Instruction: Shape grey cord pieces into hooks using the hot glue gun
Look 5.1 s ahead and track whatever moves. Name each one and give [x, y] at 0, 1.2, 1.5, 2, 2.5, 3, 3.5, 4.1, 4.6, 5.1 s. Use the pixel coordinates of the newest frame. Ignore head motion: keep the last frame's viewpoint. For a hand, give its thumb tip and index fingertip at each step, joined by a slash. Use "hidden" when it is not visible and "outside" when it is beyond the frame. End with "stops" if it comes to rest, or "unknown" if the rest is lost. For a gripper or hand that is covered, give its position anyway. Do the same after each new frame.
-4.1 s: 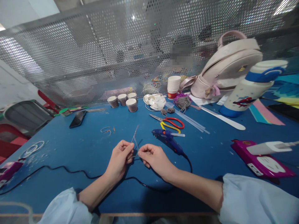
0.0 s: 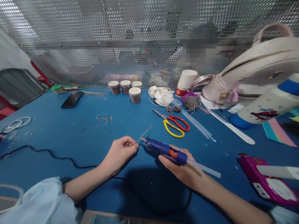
wire wrapped in grey cord: [140, 138] [139, 138] [139, 138] [139, 138] [139, 139] [139, 138] [136, 136] [131, 133] stops
blue hot glue gun: [167, 152] [164, 155] [164, 155] [164, 155] [165, 154] [165, 153] [169, 144] [167, 140] stops
left hand: [140, 144]/[135, 147] [140, 146]/[136, 147] [139, 146]/[135, 148] [139, 147]/[136, 147] [139, 148]/[135, 148] [140, 147]/[136, 148] [137, 145]/[134, 145] [134, 141]/[130, 142] [132, 141]/[129, 144] [131, 142]/[129, 142]
right hand: [160, 155]/[167, 161] [158, 159]/[167, 165] [158, 158]/[167, 165] [158, 158]/[167, 165] [158, 157]/[166, 164] [158, 156]/[168, 163] [161, 147]/[165, 152] [180, 156]/[187, 161] [127, 142]/[130, 142] [130, 141]/[133, 142]

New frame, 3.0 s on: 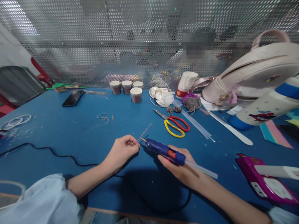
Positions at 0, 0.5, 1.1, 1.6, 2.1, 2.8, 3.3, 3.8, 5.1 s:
wire wrapped in grey cord: [141, 137] [138, 135] [133, 131] [133, 131] [134, 131] [132, 132] [131, 131] [133, 133] [125, 152]
blue hot glue gun: [167, 152] [170, 144] [169, 139] stops
left hand: [141, 146]/[137, 146] [139, 144]/[136, 144] [136, 139]/[132, 141] [134, 140]/[131, 142] [133, 141]/[131, 140] [130, 137]/[131, 141] [129, 136]/[130, 143] [133, 140]/[129, 144] [120, 156]/[118, 166]
right hand: [160, 155]/[169, 162] [162, 146]/[166, 151] [181, 154]/[188, 160] [130, 140]/[132, 141] [132, 140]/[135, 141] [134, 142]/[136, 143] [131, 145]/[133, 146] [133, 147]/[135, 147] [131, 141]/[131, 145]

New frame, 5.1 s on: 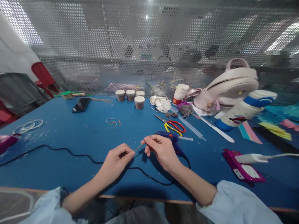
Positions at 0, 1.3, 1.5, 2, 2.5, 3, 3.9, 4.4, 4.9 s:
wire wrapped in grey cord: [139, 147] [117, 135] [118, 134] [117, 132] [118, 131] stops
blue hot glue gun: [170, 137] [170, 137] [170, 137] [158, 134] [134, 143] stops
left hand: [134, 151]/[133, 160] [113, 139]/[113, 143] [114, 137]/[112, 141] [112, 137]/[111, 140] [115, 134]/[116, 138] [116, 136]/[120, 138] stops
right hand: [145, 138]/[144, 142] [159, 154]/[158, 156] [182, 154]/[188, 155] [150, 138]/[152, 141] [130, 145]/[133, 148] [131, 145]/[133, 147] [130, 147]/[132, 149] stops

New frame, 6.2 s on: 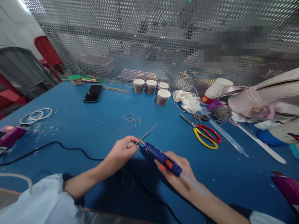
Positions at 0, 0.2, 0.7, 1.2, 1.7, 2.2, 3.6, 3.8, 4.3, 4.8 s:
wire wrapped in grey cord: [143, 137] [144, 136] [144, 136] [143, 136] [143, 136] [144, 137] [120, 118] [123, 121] [133, 139] [131, 134]
blue hot glue gun: [164, 160] [166, 157] [161, 162] [166, 155] [166, 155] [162, 160] [178, 140] stops
left hand: [139, 145]/[140, 143] [139, 145]/[140, 143] [140, 145]/[140, 143] [139, 145]/[139, 142] [139, 144]/[139, 142] [140, 148]/[139, 142] [121, 140]/[121, 128] [122, 144]/[123, 132] [129, 153]/[130, 143] [129, 151]/[128, 140]
right hand: [159, 161]/[160, 163] [159, 158]/[162, 162] [157, 165]/[158, 166] [160, 156]/[162, 160] [160, 158]/[161, 161] [157, 164]/[158, 165] [198, 159]/[202, 162] [176, 167]/[175, 163] [140, 126]/[145, 135] [141, 129]/[141, 131]

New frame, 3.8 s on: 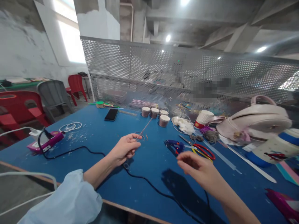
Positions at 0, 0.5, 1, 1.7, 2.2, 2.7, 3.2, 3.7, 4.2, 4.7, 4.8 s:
wire wrapped in grey cord: [143, 130] [148, 143] [147, 139] [147, 137] [150, 141] [148, 139] [148, 141] [148, 141] [147, 141] [147, 138] [147, 138]
left hand: [142, 144]/[141, 138] [145, 153]/[144, 148] [145, 151]/[143, 146] [144, 147]/[144, 145] [146, 148]/[144, 147] [145, 146]/[141, 147] [143, 146]/[141, 148] [142, 144]/[141, 149] [146, 146]/[141, 149] [145, 145]/[142, 147] [145, 145]/[143, 147]
right hand: [178, 160]/[177, 161] [154, 133]/[155, 141] [154, 134]/[153, 138] [154, 139]/[152, 138] [147, 146]/[149, 147] [148, 146]/[150, 146] [149, 145]/[150, 147] [147, 146]/[148, 147] stops

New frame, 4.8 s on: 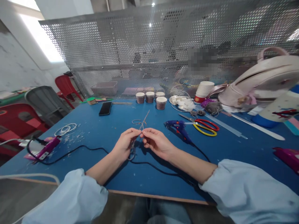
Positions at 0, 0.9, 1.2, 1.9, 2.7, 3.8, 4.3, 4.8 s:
wire wrapped in grey cord: [142, 124] [135, 126] [128, 125] [120, 124] [118, 122] [142, 133] [142, 136] [142, 136]
left hand: [142, 132]/[140, 134] [140, 131]/[135, 135] [133, 126]/[128, 129] [127, 125]/[122, 129] [124, 123]/[120, 128] [141, 143]/[137, 149] [139, 142]/[134, 145] [139, 142]/[134, 147]
right hand: [143, 133]/[143, 133] [141, 136]/[141, 135] [136, 152]/[138, 153] [144, 137]/[142, 141] [138, 166]/[129, 169] [144, 139]/[145, 142] [146, 146]/[143, 149] [142, 144]/[142, 148]

